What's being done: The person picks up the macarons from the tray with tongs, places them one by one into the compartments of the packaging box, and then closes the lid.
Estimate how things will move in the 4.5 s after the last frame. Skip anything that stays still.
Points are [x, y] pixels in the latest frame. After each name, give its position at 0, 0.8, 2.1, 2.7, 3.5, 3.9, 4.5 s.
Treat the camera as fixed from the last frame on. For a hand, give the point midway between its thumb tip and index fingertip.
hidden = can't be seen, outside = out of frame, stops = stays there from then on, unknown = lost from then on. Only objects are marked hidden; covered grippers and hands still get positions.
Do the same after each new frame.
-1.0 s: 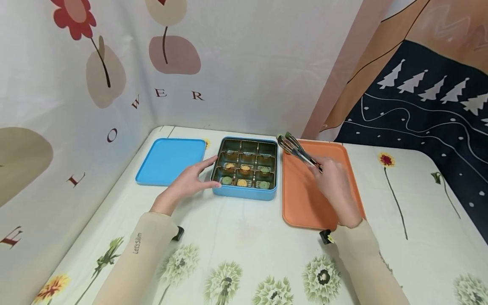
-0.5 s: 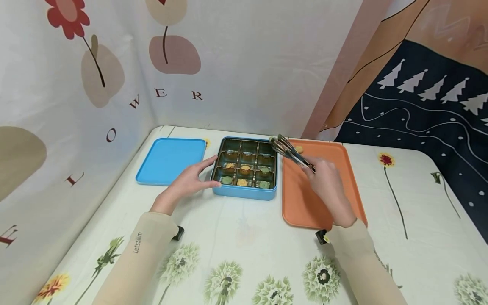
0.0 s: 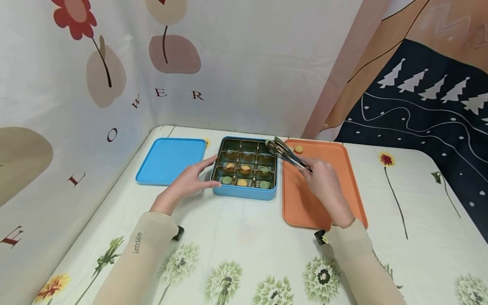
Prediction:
metal tongs: [290, 155] [296, 153] [310, 153] [313, 157] [315, 159] [314, 158] [308, 154]
green macaron: [270, 146] [266, 157] stops
right hand: [291, 162] [297, 161] [312, 160] [314, 166] [317, 169] [316, 167] [312, 164]

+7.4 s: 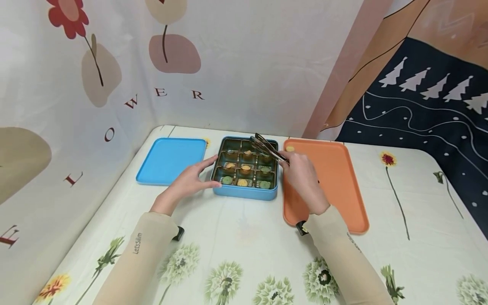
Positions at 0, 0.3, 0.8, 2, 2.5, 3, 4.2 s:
metal tongs: [271, 149] [279, 148] [294, 147] [304, 157] [306, 158] [303, 152] [261, 146]
yellow macaron: [290, 149] [290, 149] [290, 149] [290, 149] [291, 149] [289, 143] [245, 137]
right hand: [272, 156] [279, 153] [294, 154] [304, 166] [306, 166] [305, 161] [263, 153]

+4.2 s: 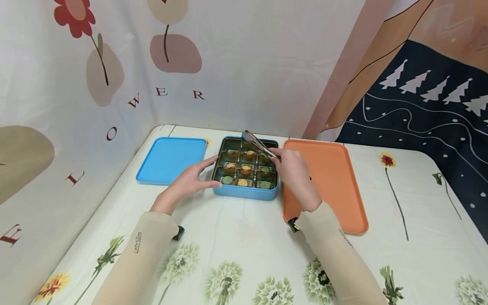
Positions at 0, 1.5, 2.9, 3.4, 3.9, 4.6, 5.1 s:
metal tongs: [262, 147] [275, 143] [360, 189] [363, 192] [375, 204] stops
blue box lid: [172, 160] [172, 160] [172, 160] [172, 160] [172, 160] [174, 162] [175, 171]
yellow macaron: [246, 137] [233, 153] stops
right hand: [263, 154] [277, 153] [365, 198] [362, 195] [281, 178] [188, 205] [186, 192]

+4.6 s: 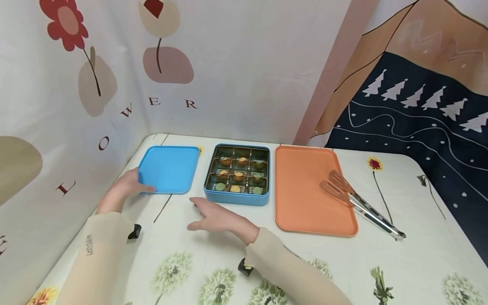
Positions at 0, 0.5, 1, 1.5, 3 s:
blue box lid: [167, 169] [168, 178] [156, 181] [175, 171] hidden
left hand: [139, 178] [134, 183] [114, 175] [131, 160] unknown
right hand: [181, 212] [179, 199] [178, 193] [207, 176] unknown

